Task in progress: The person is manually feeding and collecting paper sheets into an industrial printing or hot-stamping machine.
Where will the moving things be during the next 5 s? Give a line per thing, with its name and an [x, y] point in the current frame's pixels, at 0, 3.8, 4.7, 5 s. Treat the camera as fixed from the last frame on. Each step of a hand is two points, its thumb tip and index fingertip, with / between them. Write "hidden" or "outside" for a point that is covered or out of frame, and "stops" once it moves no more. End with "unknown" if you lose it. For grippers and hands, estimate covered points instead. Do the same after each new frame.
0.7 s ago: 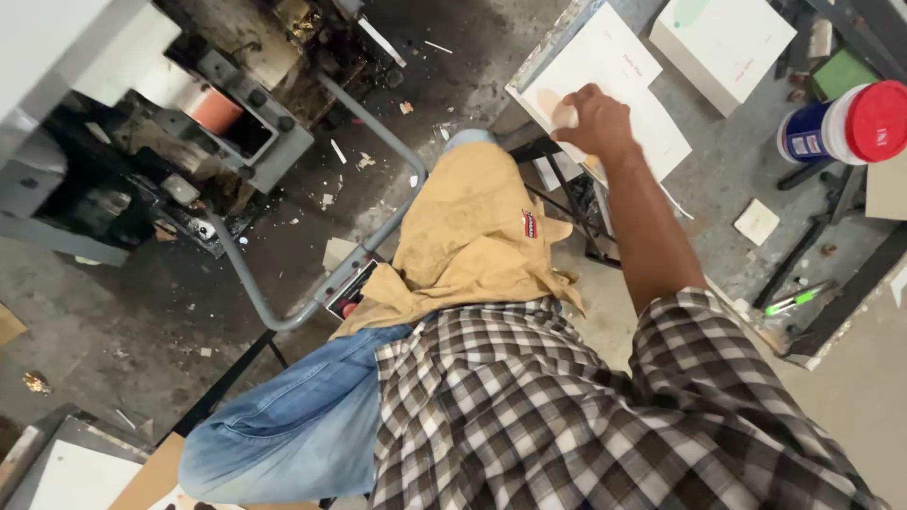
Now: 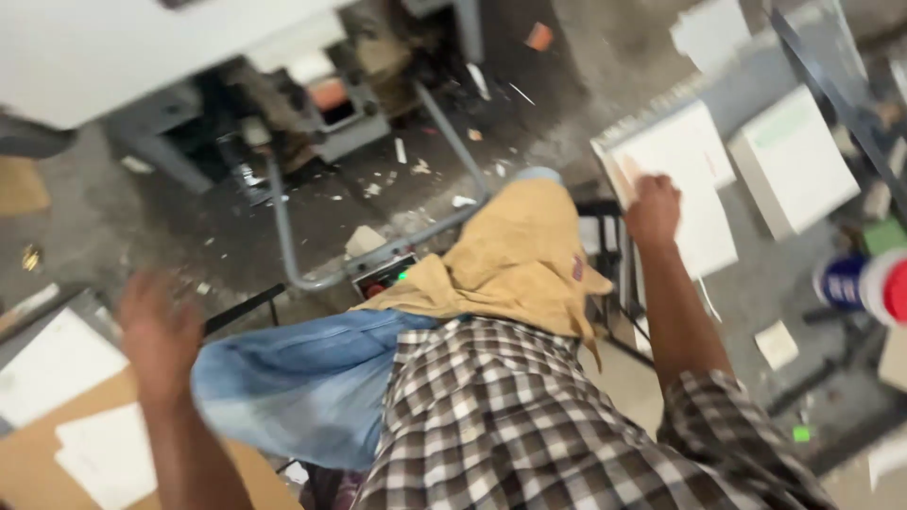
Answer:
white printed sheet with peach label: [663, 159] hidden [265, 120] [45, 302]
white printed sheet with peach label: hidden [662, 176] [410, 30] [303, 92]
right hand: [639, 200]/[637, 183] [650, 207]/[652, 189] [458, 92]/[440, 74] [358, 145]/[325, 128]

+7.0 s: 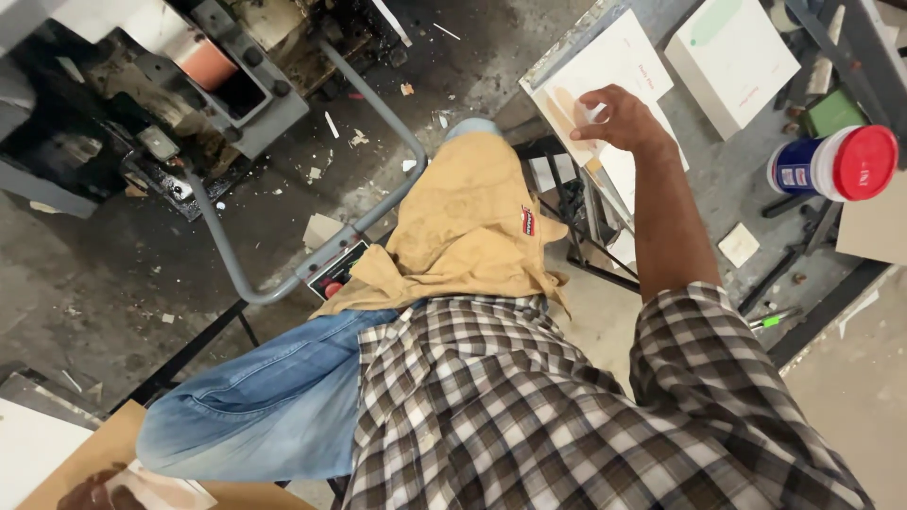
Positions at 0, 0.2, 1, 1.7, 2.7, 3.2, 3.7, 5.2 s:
white printed sheet with peach label: hidden hidden [207, 85] outside hidden hidden [122, 509] [122, 509]
white printed sheet with peach label: [602, 78] [598, 77] [624, 51] [193, 105] hidden hidden hidden outside
white printed sheet with peach label: hidden hidden hidden [601, 77] [601, 77] [601, 77] [598, 81] [276, 86]
right hand: [573, 138]/[583, 102] [573, 130]/[582, 104] [625, 76]/[619, 65] [254, 153]/[215, 149] [359, 83]/[350, 53] [563, 140]/[583, 102] [569, 138]/[576, 110] [311, 150]/[272, 144]

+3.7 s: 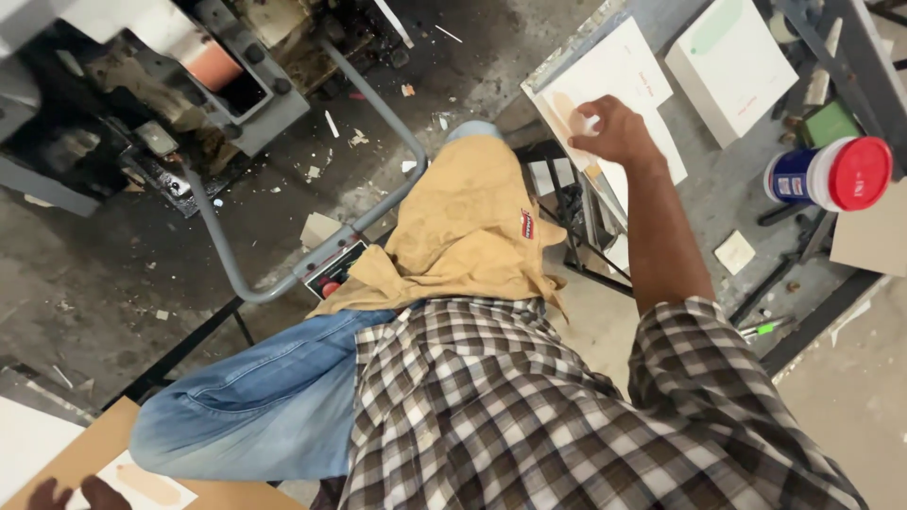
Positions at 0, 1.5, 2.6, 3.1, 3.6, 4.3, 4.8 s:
white printed sheet with peach label: hidden outside [153, 483] [146, 494] [139, 505] stops
white printed sheet with peach label: [604, 84] [283, 89] hidden hidden hidden [164, 35] [228, 108]
white printed sheet with peach label: hidden [608, 78] [608, 78] [608, 78] [615, 83] [608, 83] [573, 54]
left hand: [100, 453]/[69, 455] outside [184, 465]/[150, 473] unknown
right hand: [575, 142]/[582, 114] [319, 155]/[282, 149] [319, 70]/[304, 33] [569, 143]/[601, 99] [578, 144]/[594, 107] [599, 119]/[592, 102] [534, 60]/[523, 39]

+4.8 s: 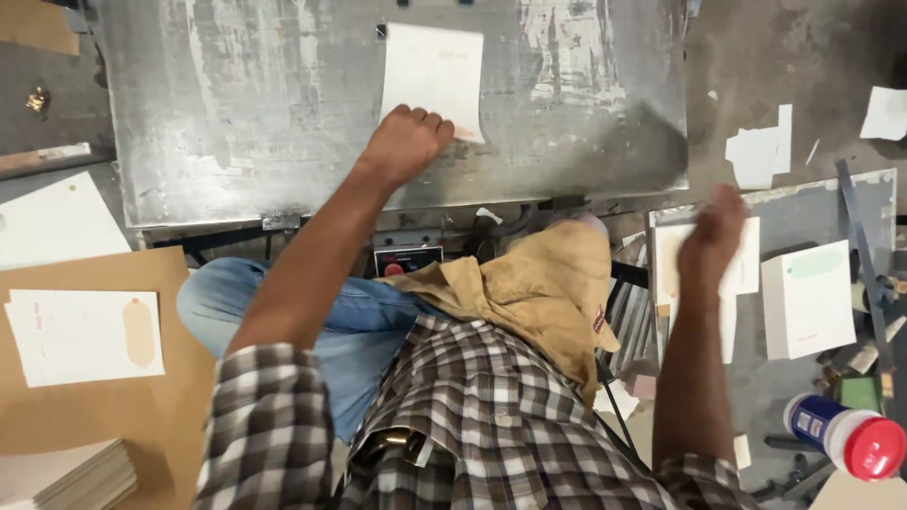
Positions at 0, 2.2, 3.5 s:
white printed sheet with peach label: [432, 82] [184, 331] hidden
white printed sheet with peach label: [716, 220] hidden [443, 70]
white printed sheet with peach label: hidden [748, 267] [759, 217]
left hand: [427, 139]/[432, 134] [179, 313]/[169, 282] [442, 136]/[451, 121]
right hand: [706, 205]/[700, 185] [685, 288]/[715, 271] [749, 241]/[744, 226]

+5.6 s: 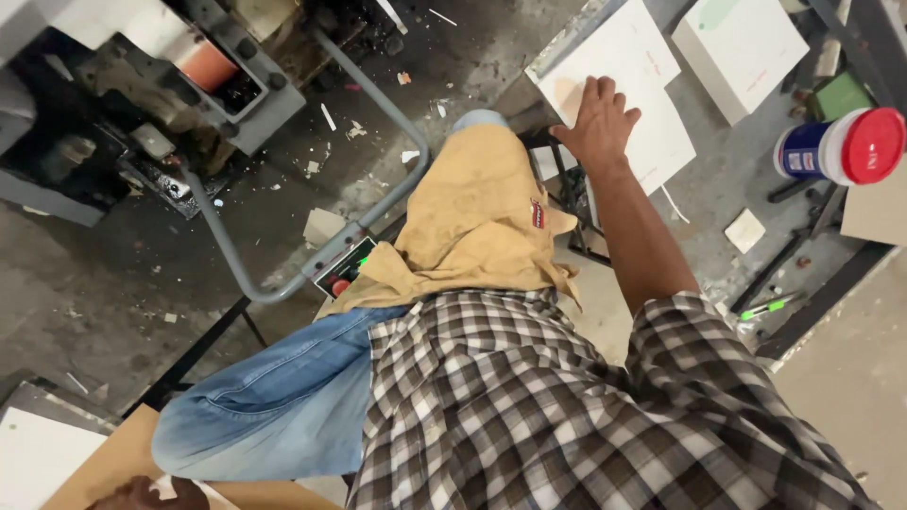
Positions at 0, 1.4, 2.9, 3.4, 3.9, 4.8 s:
white printed sheet with peach label: hidden [106, 118] outside hidden hidden outside
white printed sheet with peach label: [608, 65] [616, 44] [185, 52] hidden hidden hidden
white printed sheet with peach label: hidden [594, 89] [594, 89] [594, 89] [631, 82] [604, 72]
right hand: [553, 131]/[591, 78] [613, 78]/[606, 67] [173, 123]/[129, 47] [421, 87]/[426, 53] [585, 136]/[607, 97] [596, 99]/[591, 85]

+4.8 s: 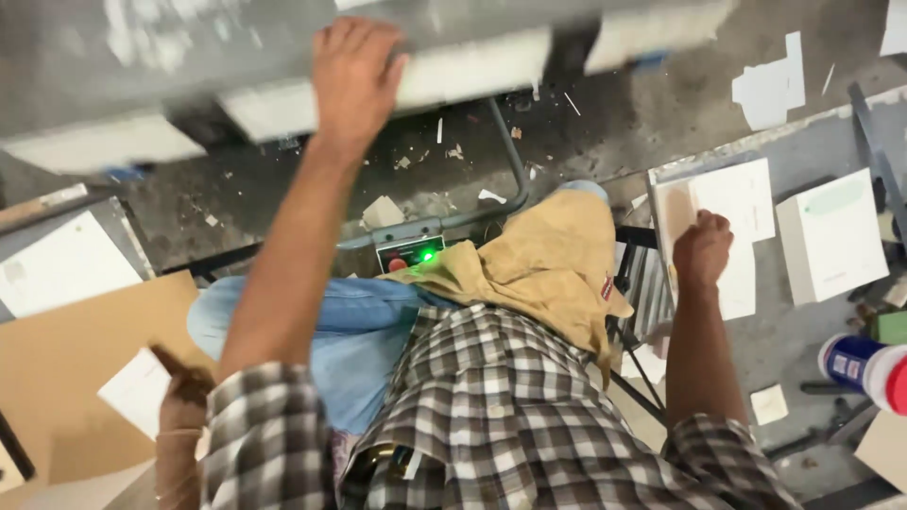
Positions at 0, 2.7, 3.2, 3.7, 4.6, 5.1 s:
white printed sheet with peach label: [716, 208] hidden hidden [410, 7] [126, 178] [73, 325]
white printed sheet with peach label: hidden [726, 224] [721, 212] [722, 207] [401, 66] [392, 54]
right hand: [696, 227]/[697, 214] [655, 251]/[692, 232] [662, 240]/[690, 216] [694, 227]/[695, 214] [429, 129]/[408, 108] [397, 117]/[393, 69]

